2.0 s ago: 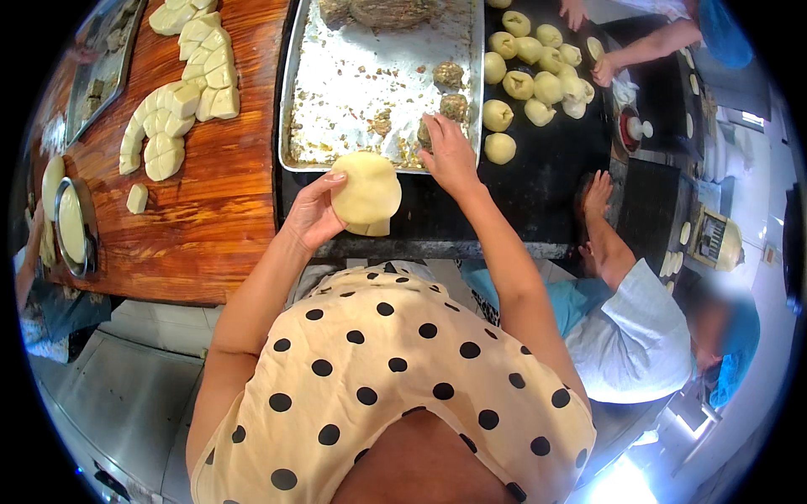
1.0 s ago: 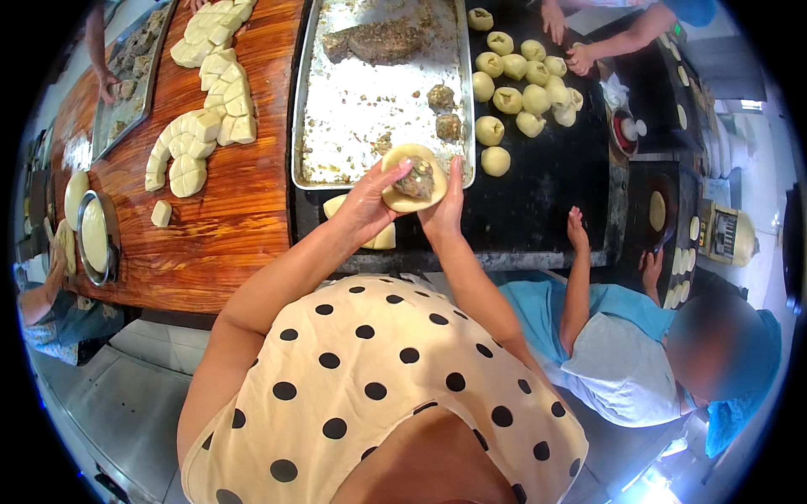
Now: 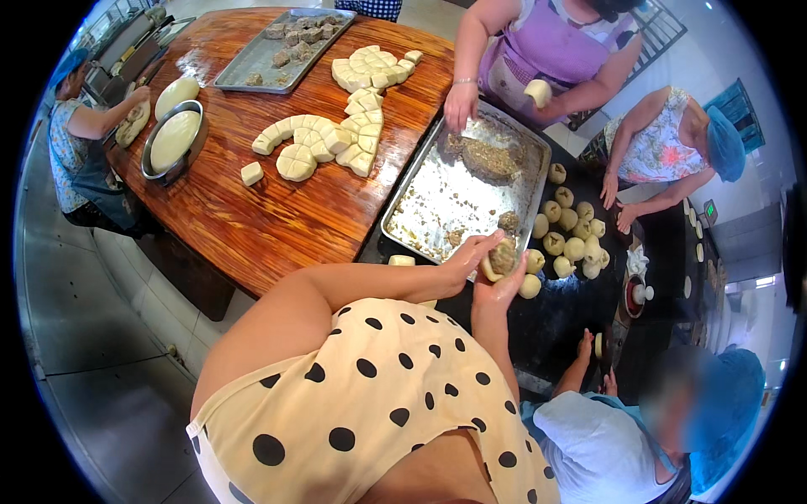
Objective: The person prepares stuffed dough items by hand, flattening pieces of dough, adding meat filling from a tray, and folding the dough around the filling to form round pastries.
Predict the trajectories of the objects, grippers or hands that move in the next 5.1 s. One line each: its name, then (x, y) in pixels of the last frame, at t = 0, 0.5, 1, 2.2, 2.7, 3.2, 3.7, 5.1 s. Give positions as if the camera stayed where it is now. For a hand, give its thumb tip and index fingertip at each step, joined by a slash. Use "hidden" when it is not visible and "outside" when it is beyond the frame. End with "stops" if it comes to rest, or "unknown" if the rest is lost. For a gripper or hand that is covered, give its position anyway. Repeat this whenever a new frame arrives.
pale dough wrapper for a bun: (497, 261) (496, 248) (493, 257) hidden (482, 258) (473, 254) (492, 254) (499, 285)
ball of meat filling: (502, 258) (498, 244) (496, 254) hidden hidden hidden (494, 253) (503, 280)
left hand: (499, 231)/(505, 246) (501, 220)/(506, 234) (507, 225)/(509, 241) (486, 224)/(494, 228) (513, 219)/(500, 247) (493, 216)/(495, 237) (497, 229)/(503, 239) (510, 286)/(516, 272)
right hand: (522, 251)/(507, 241) (518, 242)/(518, 227) (516, 247)/(505, 235) (500, 244)/(506, 230) (518, 249)/(509, 237) (506, 241)/(514, 223) (521, 248)/(507, 234) (479, 285)/(525, 256)

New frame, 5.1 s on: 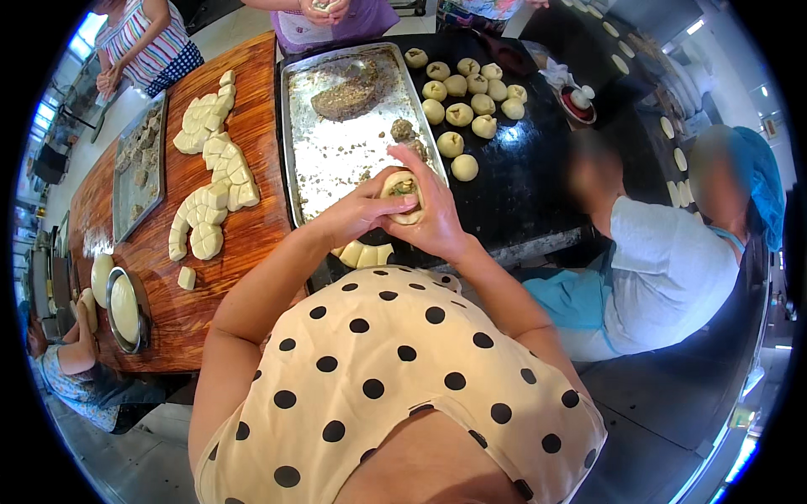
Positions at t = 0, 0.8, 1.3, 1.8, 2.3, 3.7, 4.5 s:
pale dough wrapper for a bun: (402, 198) (401, 203) (401, 201) (394, 198) (399, 198) (448, 215) (434, 212)
left hand: (411, 191)/(416, 172) (407, 199)/(413, 190) (393, 160)/(409, 171) (376, 160)/(404, 163) (375, 145)/(409, 159) (437, 179)/(461, 187) (433, 173)/(445, 177)
right hand: (384, 213)/(397, 155) (385, 218)/(383, 176) (392, 180)/(399, 140) (373, 194)/(378, 184) (380, 206)/(386, 182) (436, 191)/(453, 180) (443, 183)/(443, 178)

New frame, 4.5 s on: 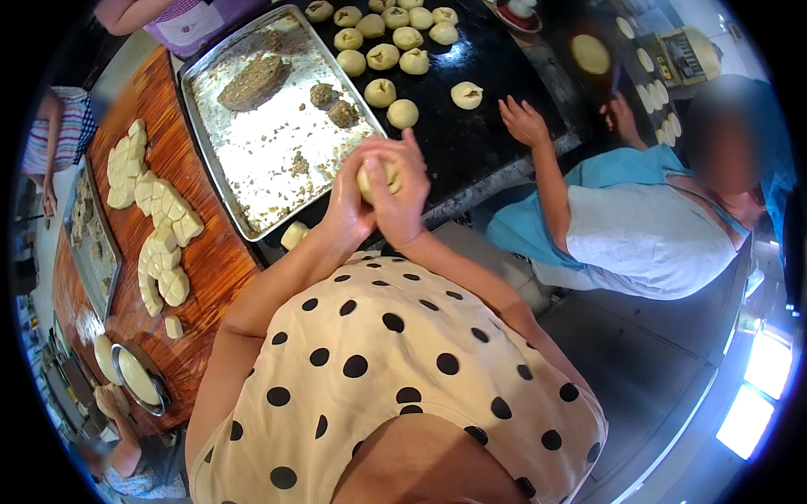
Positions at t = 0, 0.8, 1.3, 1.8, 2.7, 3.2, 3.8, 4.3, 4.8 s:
pale dough wrapper for a bun: (378, 180) (378, 172) (408, 184) (391, 204) (435, 96) stops
pale dough piece for a bun: hidden hidden hidden hidden (345, 247) (402, 204) (403, 202) (404, 200) (417, 198)
left hand: (361, 145)/(377, 144) (363, 140)/(380, 138) (394, 139)/(414, 143) (366, 158)/(385, 160) (333, 263)/(332, 231) (336, 256)/(331, 228) (346, 244)/(342, 228) (348, 243)/(345, 227) (331, 257)/(329, 244)
right hand: (373, 160)/(371, 154) (351, 180)/(371, 141) (398, 156)/(391, 139) (387, 172)/(379, 167) (350, 256)/(331, 223) (393, 199)/(411, 195) (390, 174)/(410, 151) (395, 161)/(413, 139) (380, 179)/(402, 155)

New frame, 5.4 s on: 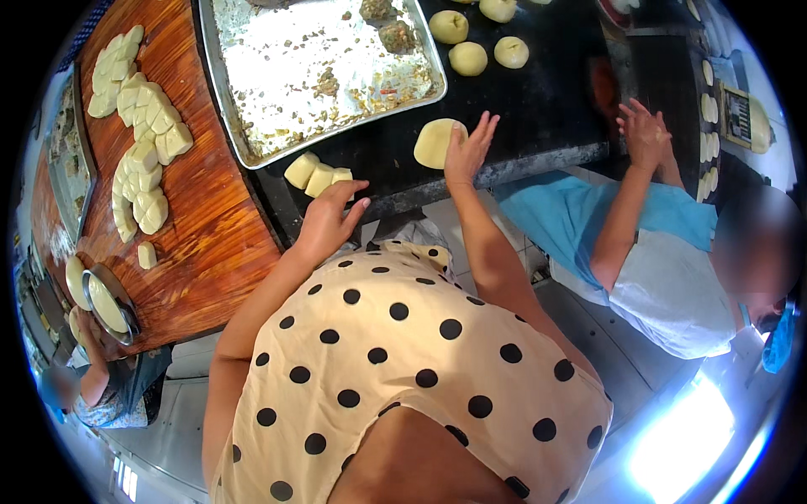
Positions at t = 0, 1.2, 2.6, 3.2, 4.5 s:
pale dough piece for a bun: (440, 144) (406, 141) (365, 113) (367, 115) (345, 107)
ball of meat filling: (396, 38) (396, 38) (371, 108) (368, 110) (350, 84)
left hand: (366, 204)/(365, 183) (365, 97)/(416, 110) (348, 96)/(357, 73) (363, 98)/(359, 70) (302, 63)/(347, 70)
right hand: (458, 124)/(488, 112) (423, 117)/(426, 104) (408, 66)/(369, 65) (379, 74)/(364, 60) (351, 55)/(309, 60)

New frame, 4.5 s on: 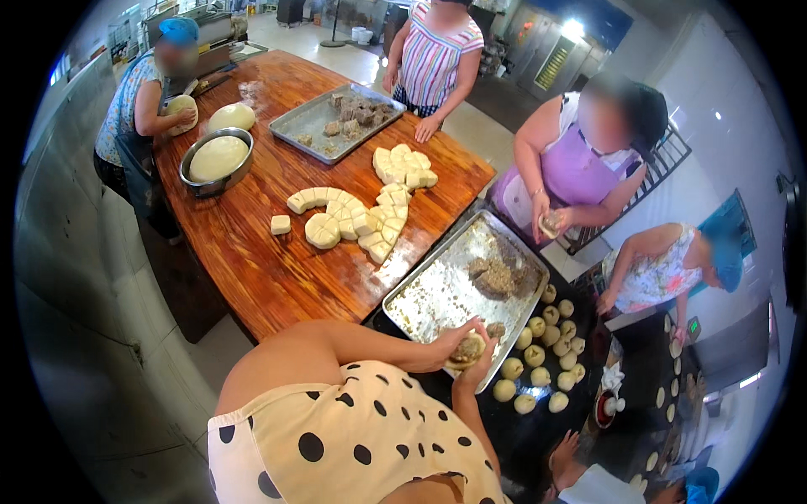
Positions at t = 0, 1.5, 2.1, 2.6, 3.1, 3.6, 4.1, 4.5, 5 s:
pale dough piece for a bun: (465, 352) (505, 358) (493, 359) (484, 360) (483, 346) (490, 356) (488, 359) (494, 378) (484, 385)
ball of meat filling: (468, 348) (503, 356) hidden hidden hidden (493, 355) (488, 358) (494, 377) (484, 386)
left hand: (477, 321)/(480, 341) (511, 326)/(515, 339) (492, 347)/(490, 360) (492, 358)/(493, 365) (490, 340)/(491, 349) (496, 328)/(504, 348) (511, 332)/(501, 350) (503, 374)/(503, 371) (498, 373)/(501, 373)
right hand: (496, 338)/(479, 323) (519, 362)/(532, 354) (500, 364)/(502, 355) (499, 363)/(497, 357) (491, 347)/(494, 340) (519, 355)/(510, 343) (465, 363)/(511, 350) (467, 379)/(517, 363) (460, 381)/(511, 365)

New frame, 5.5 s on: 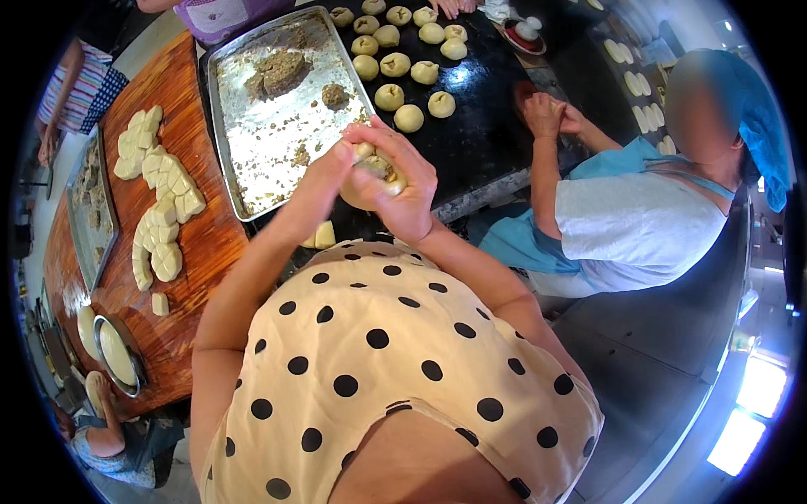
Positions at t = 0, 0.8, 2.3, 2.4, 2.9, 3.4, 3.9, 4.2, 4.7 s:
pale dough piece for a bun: (372, 175) (346, 165) (368, 163) (366, 162) (385, 154) (372, 165) (428, 115) (455, 94) (483, 73)
ball of meat filling: (377, 168) (355, 167) hidden hidden hidden hidden hidden hidden hidden
left hand: (352, 144)/(369, 135) (328, 111)/(383, 114) (354, 114)/(395, 117) (355, 113)/(395, 118) (345, 103)/(393, 113) (362, 118)/(392, 131) (352, 177)/(358, 177) (371, 166)/(367, 152) (303, 161)/(312, 169)
right hand: (355, 173)/(358, 133) (327, 166)/(329, 151) (351, 142)/(363, 124) (350, 142)/(361, 124) (382, 133)/(375, 123) (350, 170)/(371, 117) (364, 153)/(361, 146) (365, 132)/(363, 127) (494, 61)/(495, 59)

